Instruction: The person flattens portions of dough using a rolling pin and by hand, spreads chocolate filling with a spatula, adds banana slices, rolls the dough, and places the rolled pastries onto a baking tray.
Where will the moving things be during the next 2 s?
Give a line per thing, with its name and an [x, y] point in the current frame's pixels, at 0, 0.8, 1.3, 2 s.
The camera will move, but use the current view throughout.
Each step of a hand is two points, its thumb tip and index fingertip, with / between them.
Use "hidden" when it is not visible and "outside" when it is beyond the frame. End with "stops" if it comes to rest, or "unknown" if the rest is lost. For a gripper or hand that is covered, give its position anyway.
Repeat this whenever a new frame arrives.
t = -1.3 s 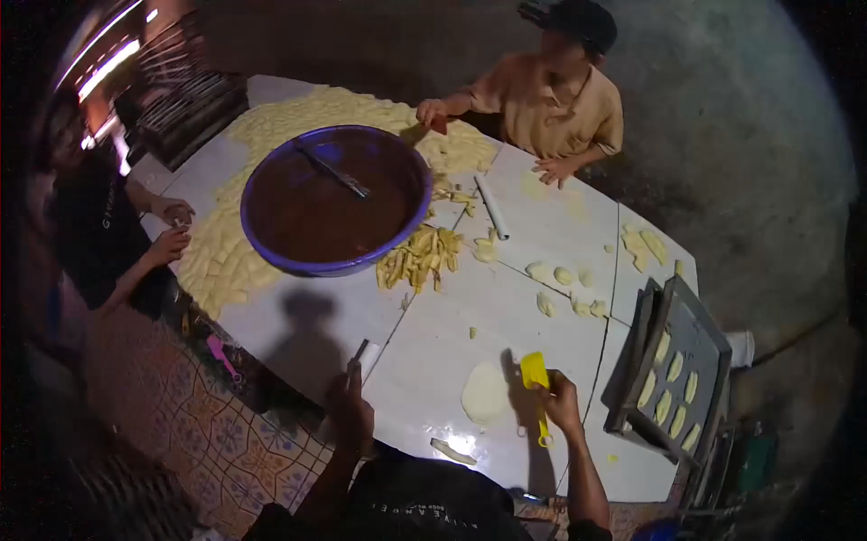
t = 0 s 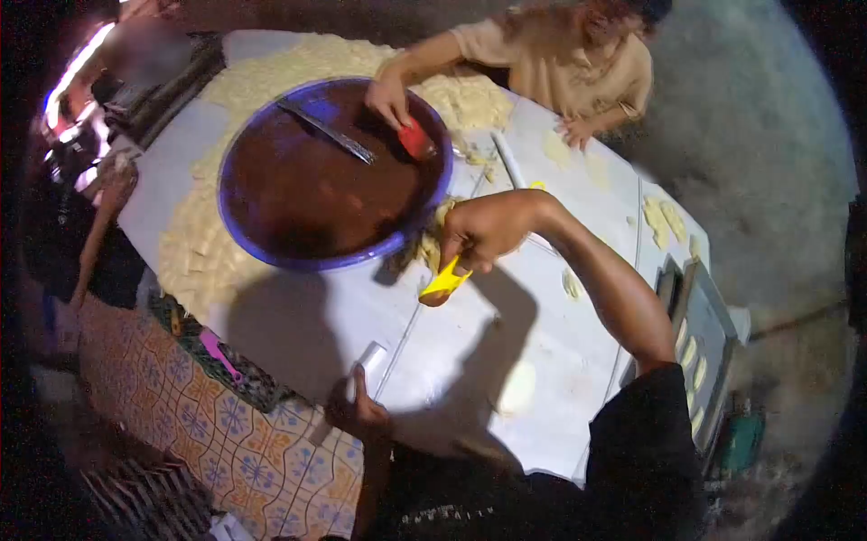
yellow plastic spatula: [446, 280] [518, 403] [597, 393] [597, 393]
right hand: [468, 279]/[445, 285] [519, 431]/[522, 411] [531, 347]/[533, 331] [509, 347]/[503, 336]

